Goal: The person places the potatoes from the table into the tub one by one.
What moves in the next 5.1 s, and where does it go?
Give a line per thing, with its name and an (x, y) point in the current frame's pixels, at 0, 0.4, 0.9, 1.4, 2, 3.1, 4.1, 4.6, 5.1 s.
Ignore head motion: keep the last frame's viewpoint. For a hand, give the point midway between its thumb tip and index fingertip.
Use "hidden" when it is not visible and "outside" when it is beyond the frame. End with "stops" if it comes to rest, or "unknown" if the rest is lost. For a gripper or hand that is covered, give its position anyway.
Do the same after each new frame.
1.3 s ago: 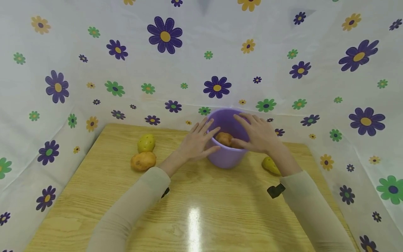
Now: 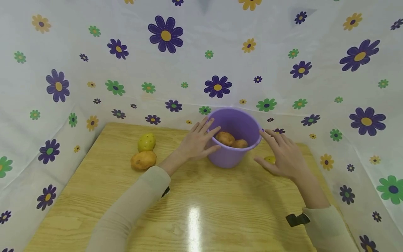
right hand: (257, 144) (262, 150) (266, 157) (267, 158) (269, 160) (268, 162) (268, 162) (267, 158) (267, 153)

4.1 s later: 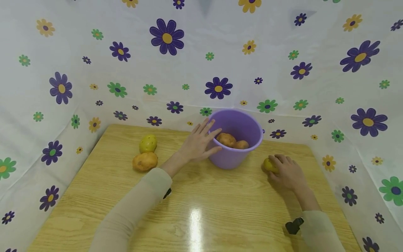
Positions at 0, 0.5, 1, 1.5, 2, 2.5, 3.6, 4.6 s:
yellow-green pear: (271, 165) (271, 161) (270, 155) (276, 146) (277, 138) (270, 132) (244, 131) (236, 133)
right hand: (269, 163) (268, 159) (268, 154) (274, 146) (275, 138) (268, 132) (242, 131) (233, 133)

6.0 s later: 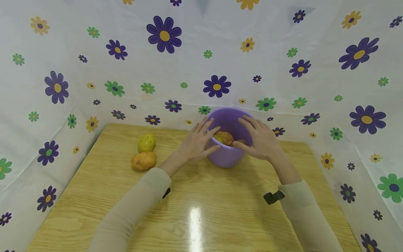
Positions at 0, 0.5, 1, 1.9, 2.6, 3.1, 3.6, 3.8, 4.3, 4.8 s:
right hand: (237, 130) (244, 133) (249, 136) unknown

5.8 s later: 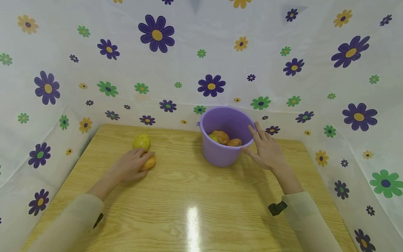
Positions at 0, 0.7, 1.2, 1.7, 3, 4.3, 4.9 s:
orange-brown potato: (147, 163) (160, 162) (168, 160) (172, 158) (183, 149) (202, 135) (213, 132)
left hand: (155, 161) (168, 159) (175, 157) (180, 156) (191, 147) (209, 134) (218, 131)

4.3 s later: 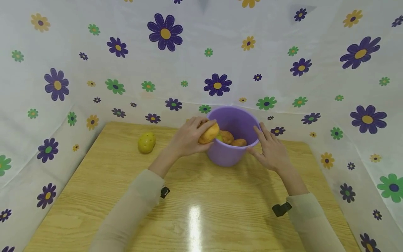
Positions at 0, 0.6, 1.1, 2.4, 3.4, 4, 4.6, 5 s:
orange-brown potato: (209, 133) (219, 130) (226, 128) (233, 126) (229, 131) stops
left hand: (215, 133) (224, 131) (231, 129) (238, 126) (236, 126) (227, 127) (217, 130) (207, 132)

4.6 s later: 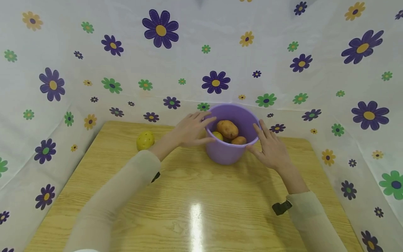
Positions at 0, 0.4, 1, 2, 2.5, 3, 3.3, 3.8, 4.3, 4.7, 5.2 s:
left hand: (216, 128) (206, 130) (186, 133) (165, 135) (159, 134) (154, 133) (153, 134) (152, 136) (151, 138) (151, 138) (156, 141)

